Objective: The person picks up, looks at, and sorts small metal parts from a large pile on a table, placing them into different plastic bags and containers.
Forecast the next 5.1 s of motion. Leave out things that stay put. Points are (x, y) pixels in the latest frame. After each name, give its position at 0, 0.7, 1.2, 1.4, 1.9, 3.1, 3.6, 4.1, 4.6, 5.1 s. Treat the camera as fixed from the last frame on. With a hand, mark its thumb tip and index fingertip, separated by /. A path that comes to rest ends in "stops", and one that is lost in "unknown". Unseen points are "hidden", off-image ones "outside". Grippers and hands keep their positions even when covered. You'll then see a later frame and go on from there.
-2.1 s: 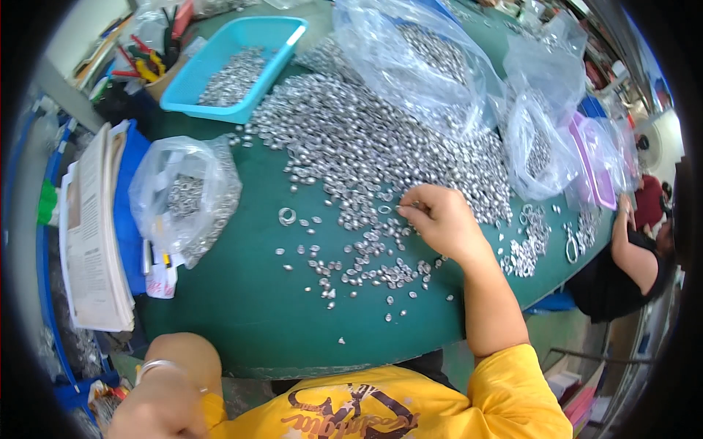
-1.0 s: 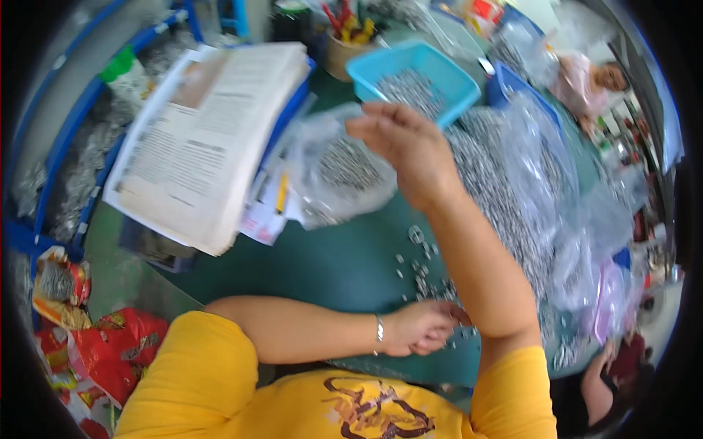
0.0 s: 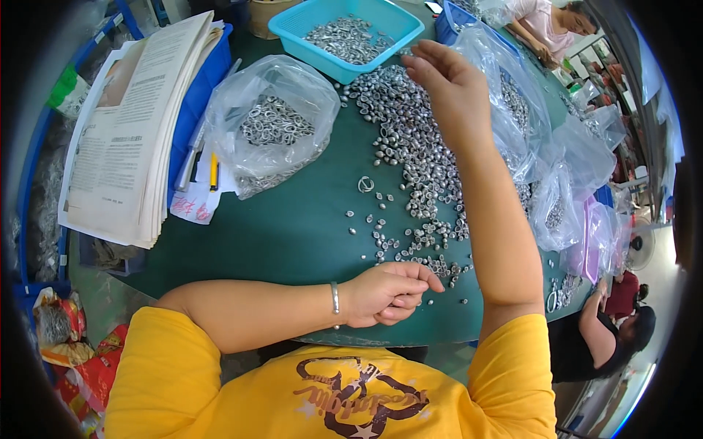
handful of silver oval caps: hidden hidden hidden (380, 264) (385, 253) (400, 290) (400, 289) (398, 292) (400, 302) (396, 293)
left hand: (425, 285)/(440, 289) (408, 278)/(423, 281) (406, 262)/(424, 266) (388, 227)/(415, 240) (393, 225)/(420, 221) (423, 298)/(428, 298) (425, 298)/(425, 298) (421, 303)/(417, 302) (423, 316)/(416, 315) (418, 311)/(415, 306)
right hand: (412, 68)/(408, 59) (528, 260)/(533, 265) (520, 275)/(524, 268) (407, 278)/(425, 237) (457, 267)/(454, 258) (436, 304)/(441, 293) (424, 305)/(432, 296) (428, 307)/(434, 300) (423, 317)/(432, 312) (431, 284)/(436, 280)

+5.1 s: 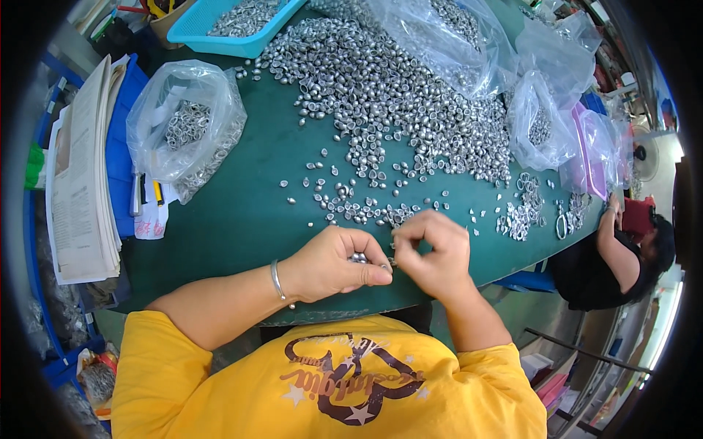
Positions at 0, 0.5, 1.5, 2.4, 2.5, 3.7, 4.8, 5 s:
handful of silver oval caps: (358, 258) (328, 207) (352, 218) hidden hidden (330, 224) (333, 224) (327, 218)
left hand: (387, 273)/(385, 268) (361, 205)/(359, 198) (371, 182)/(373, 189) (351, 210)/(360, 213) (352, 210)/(360, 212) (358, 216)/(355, 218) (364, 227)/(360, 224) (361, 224)/(364, 231)
right hand: (400, 239)/(402, 234) (388, 185)/(385, 178) (411, 177)/(410, 170) (407, 190)/(406, 177) (404, 197)/(403, 184) (373, 222)/(378, 217) (374, 222)/(371, 211) (372, 225)/(370, 216)

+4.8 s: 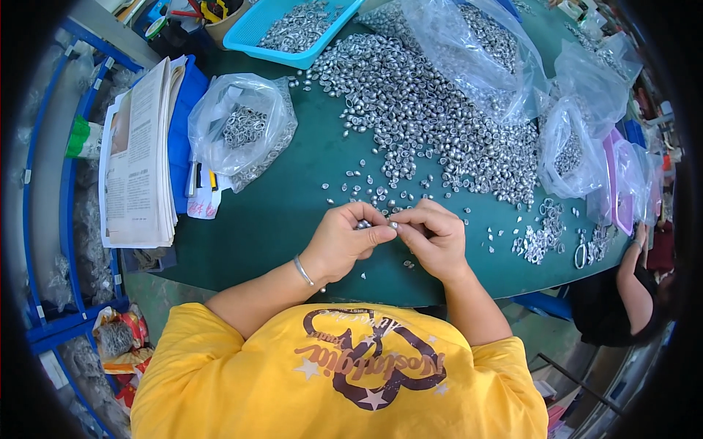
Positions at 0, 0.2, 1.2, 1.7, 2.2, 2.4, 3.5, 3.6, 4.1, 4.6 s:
handful of silver oval caps: (362, 224) (358, 218) (336, 190) (343, 198) (350, 206) (350, 205) (351, 202) (352, 204) (360, 195) (361, 197)
left hand: (388, 230)/(386, 227) (386, 227)/(388, 233) (361, 188)/(361, 189) (383, 185)/(378, 182) (368, 184)/(375, 186) (365, 181)/(376, 188) (378, 202)/(380, 196) (378, 203)/(380, 197) (385, 196)/(387, 190) (385, 197)/(388, 191)
right hand: (397, 227)/(395, 217) (395, 229)/(394, 221) (390, 190)/(392, 189) (394, 208)/(405, 207) (390, 200)/(398, 196) (392, 197)/(393, 189) (392, 204)/(392, 197) (392, 205)/(392, 199) (402, 194)/(401, 190) (398, 200)/(397, 191)

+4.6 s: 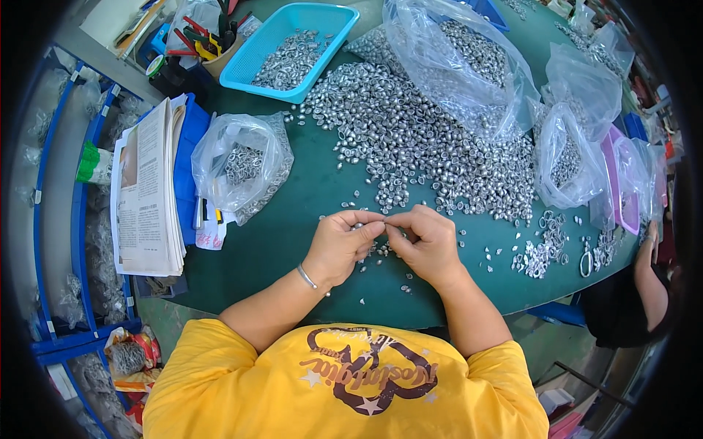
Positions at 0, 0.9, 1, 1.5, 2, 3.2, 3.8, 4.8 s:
handful of silver oval caps: (357, 226) hidden hidden hidden (368, 210) hidden hidden hidden
left hand: (379, 226)/(382, 219) (366, 200)/(366, 193) (372, 192)/(371, 186) (383, 189)/(385, 184) (392, 215)/(393, 206) (419, 215)/(419, 215) (316, 216)/(317, 217) (441, 240)/(448, 239)
right hand: (391, 227)/(390, 219) (424, 194)/(413, 189) (421, 197)/(410, 190) (412, 199)/(413, 194) (427, 199)/(418, 196) (417, 192)/(399, 191) (502, 105)/(493, 98) (489, 260)/(491, 252)

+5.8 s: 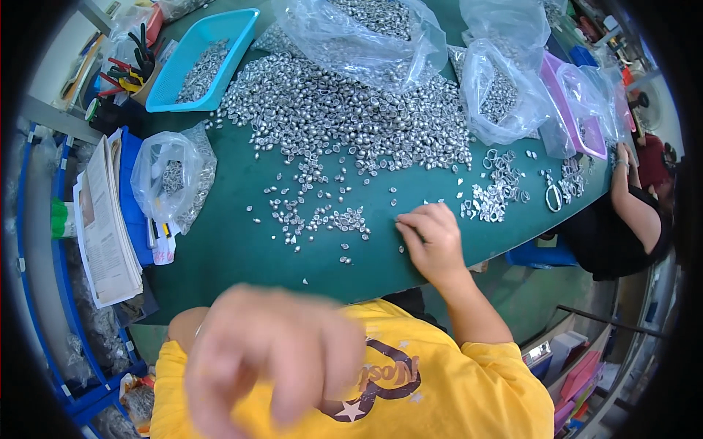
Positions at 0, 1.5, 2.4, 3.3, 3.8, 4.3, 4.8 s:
right hand: (405, 225)/(406, 219) (357, 195)/(354, 189) (401, 209)/(403, 208) (382, 256)/(381, 249) (364, 260)/(359, 250) (357, 265)/(362, 244) (408, 232)/(408, 225)

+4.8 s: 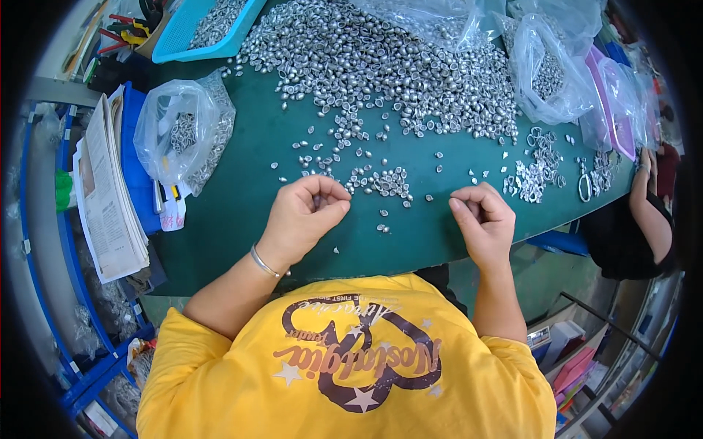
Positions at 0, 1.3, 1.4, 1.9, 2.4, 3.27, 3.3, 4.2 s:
left hand: (346, 208)/(347, 199) (357, 202)/(362, 202) (334, 186)/(342, 188) (355, 207)/(351, 200) (321, 179)/(324, 175) (344, 178)/(343, 175) (342, 176)/(341, 174) (350, 167)/(348, 161)
right hand: (454, 203)/(455, 196) (396, 228)/(396, 222) (406, 218)/(404, 217) (426, 190)/(427, 193) (397, 189)/(396, 184) (374, 183)/(375, 179) (374, 182)/(375, 178) (391, 161)/(390, 157)

